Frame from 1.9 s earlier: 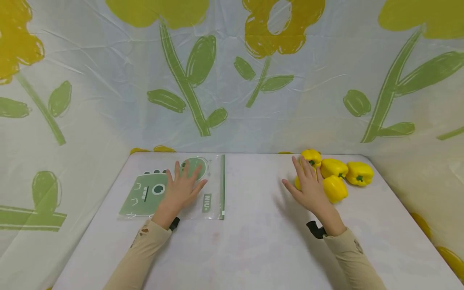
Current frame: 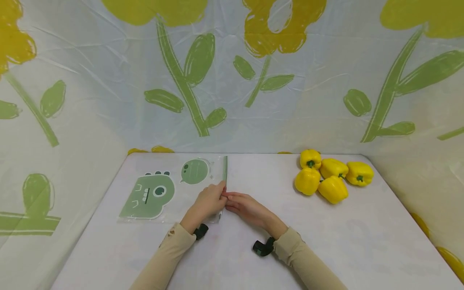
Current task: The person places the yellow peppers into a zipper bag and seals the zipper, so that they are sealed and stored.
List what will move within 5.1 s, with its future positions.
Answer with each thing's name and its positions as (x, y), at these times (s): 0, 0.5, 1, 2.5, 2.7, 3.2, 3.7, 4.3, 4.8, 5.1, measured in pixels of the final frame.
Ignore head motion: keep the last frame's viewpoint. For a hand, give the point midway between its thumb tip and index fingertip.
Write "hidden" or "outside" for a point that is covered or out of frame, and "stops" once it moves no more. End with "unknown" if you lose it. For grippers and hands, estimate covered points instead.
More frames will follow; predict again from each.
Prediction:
yellow bell pepper: (307, 181) (307, 181) (307, 181) (295, 176) (286, 176) (275, 176) (276, 173) (246, 156) (228, 172) (222, 170)
right hand: (226, 198) (229, 194) (231, 193) (296, 175) (288, 177) (282, 178) (284, 174) (254, 159) (233, 173) (229, 171)

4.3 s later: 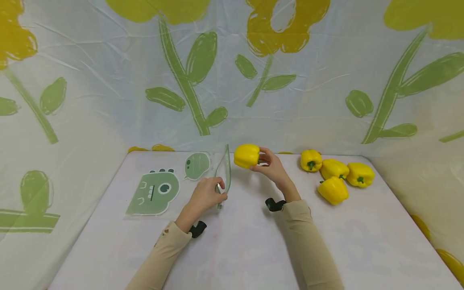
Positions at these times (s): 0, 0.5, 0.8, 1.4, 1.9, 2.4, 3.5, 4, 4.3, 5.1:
yellow bell pepper: (246, 156) (229, 171) (223, 170) (218, 167) (216, 165) (209, 167) stops
yellow bell pepper: (311, 160) (311, 160) (311, 160) (311, 160) (311, 160) (311, 160) (305, 157) (294, 160) (284, 159) (243, 163)
right hand: (254, 159) (233, 173) (230, 170) (223, 167) (221, 166) (252, 153) (306, 156) (297, 158) (286, 158) (245, 163)

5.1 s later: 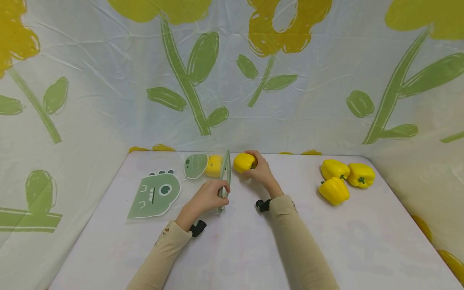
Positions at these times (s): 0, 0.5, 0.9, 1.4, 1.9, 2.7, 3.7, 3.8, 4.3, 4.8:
yellow bell pepper: (244, 163) (235, 165) (231, 167) (227, 168) (224, 166) (220, 166) (212, 166) stops
right hand: (246, 163) (237, 164) (233, 167) (231, 168) (228, 164) (225, 167) (225, 166) (225, 166) (263, 158) (333, 177)

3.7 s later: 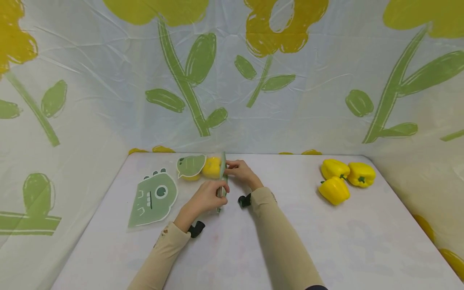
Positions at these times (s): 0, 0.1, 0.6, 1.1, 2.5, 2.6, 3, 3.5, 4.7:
yellow bell pepper: (334, 190) (334, 190) (334, 190) (334, 190) (309, 163) (305, 158) (282, 143) (245, 161) (225, 185)
right hand: (224, 167) (224, 167) (262, 159) (333, 177) (311, 159) (306, 155) (286, 142) (249, 160) (229, 186)

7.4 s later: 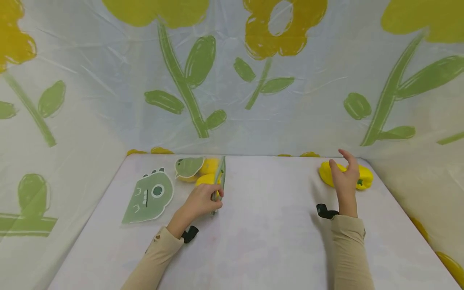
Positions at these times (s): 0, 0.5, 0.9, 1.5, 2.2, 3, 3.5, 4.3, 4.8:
yellow bell pepper: (331, 173) (332, 173) (331, 173) (326, 171) (296, 149) (241, 170) (232, 184) (222, 185) (221, 187)
right hand: (338, 155) (341, 168) (336, 171) (331, 168) (299, 147) (247, 169) (238, 182) (226, 185) (229, 184)

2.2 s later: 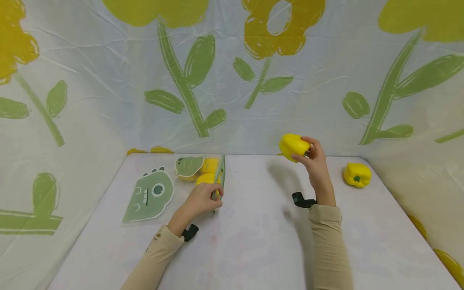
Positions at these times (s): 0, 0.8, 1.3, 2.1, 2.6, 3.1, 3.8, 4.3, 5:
yellow bell pepper: (294, 147) (240, 169) (232, 183) (221, 184) (220, 185) (216, 184) (215, 186) (215, 186) (208, 183)
right hand: (298, 146) (246, 168) (237, 181) (225, 184) (229, 183) (225, 184) (230, 186) (231, 187) (226, 187)

